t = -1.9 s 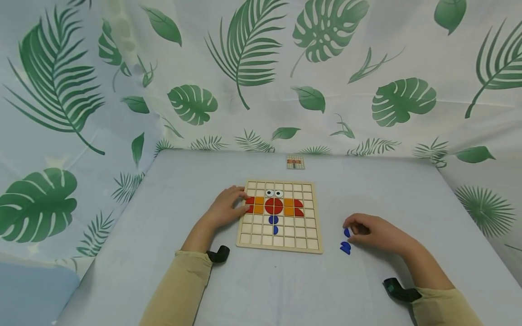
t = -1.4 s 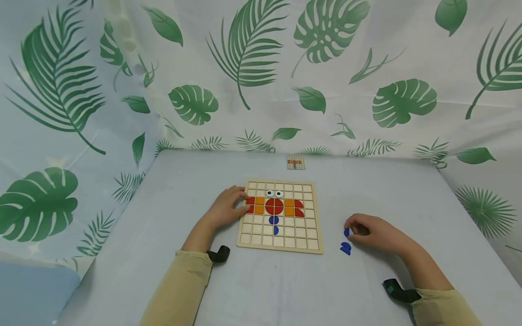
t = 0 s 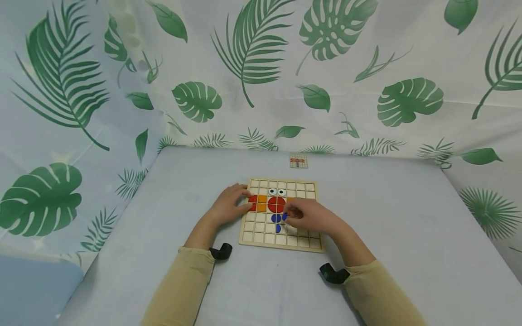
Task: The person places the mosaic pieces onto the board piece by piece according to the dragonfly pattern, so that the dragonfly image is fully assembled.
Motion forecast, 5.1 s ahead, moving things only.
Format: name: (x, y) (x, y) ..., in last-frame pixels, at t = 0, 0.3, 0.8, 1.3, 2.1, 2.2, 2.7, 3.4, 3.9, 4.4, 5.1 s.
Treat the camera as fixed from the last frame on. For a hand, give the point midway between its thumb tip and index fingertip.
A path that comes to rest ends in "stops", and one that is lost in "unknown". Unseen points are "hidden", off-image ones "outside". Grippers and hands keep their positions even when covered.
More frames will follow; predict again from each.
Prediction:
blue semicircle mosaic piece: (285, 216) (275, 223) (271, 227) stops
right hand: (294, 218) (283, 224) (280, 229) (280, 229) (281, 229) (281, 229) (282, 228) (310, 210) (354, 217) (360, 232) (355, 243)

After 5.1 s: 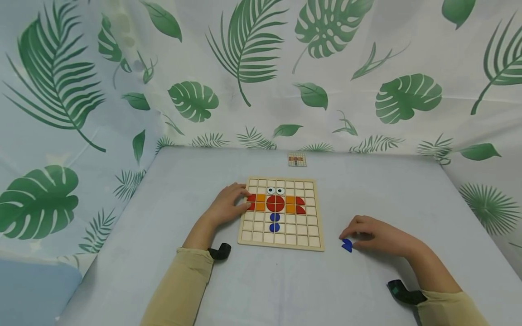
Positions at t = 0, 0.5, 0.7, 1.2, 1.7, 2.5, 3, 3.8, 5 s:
blue semicircle mosaic piece: (347, 243) (348, 241) (348, 241) (349, 239) (346, 231) (303, 219) (289, 227) (282, 236) (280, 239)
right hand: (354, 242) (354, 241) (354, 241) (355, 239) (352, 232) (310, 220) (296, 227) (288, 238) (291, 237)

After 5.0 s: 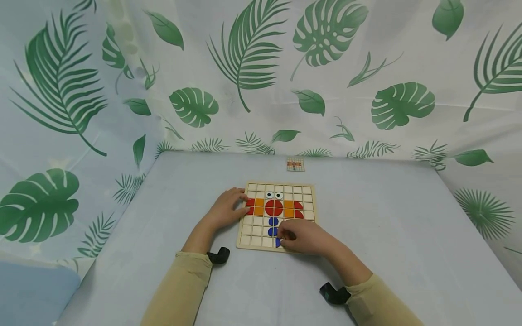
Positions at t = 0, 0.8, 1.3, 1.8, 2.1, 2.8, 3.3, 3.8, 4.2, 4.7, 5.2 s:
blue semicircle mosaic piece: (343, 252) (343, 252) (343, 252) (343, 252) (343, 252) (343, 251) (340, 244) (339, 239) (341, 233) (346, 230) (345, 229)
right hand: (290, 241) (288, 242) (300, 227) (331, 221) (345, 230) (348, 249) (345, 244) (346, 238) (350, 233) stops

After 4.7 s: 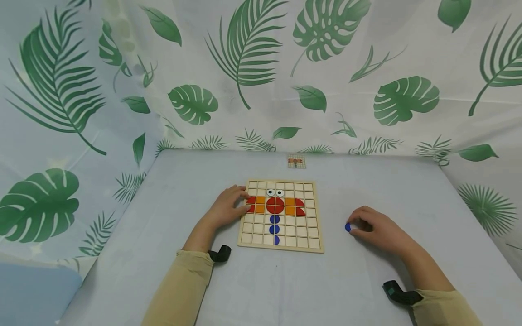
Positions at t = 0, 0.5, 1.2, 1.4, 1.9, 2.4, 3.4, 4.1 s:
blue semicircle mosaic piece: (347, 227) (347, 227) (332, 218) (316, 217) (283, 222) (272, 233) (270, 239) (271, 240)
right hand: (356, 227) (355, 229) (339, 220) (324, 219) (291, 224) (279, 237) (278, 239) (282, 238)

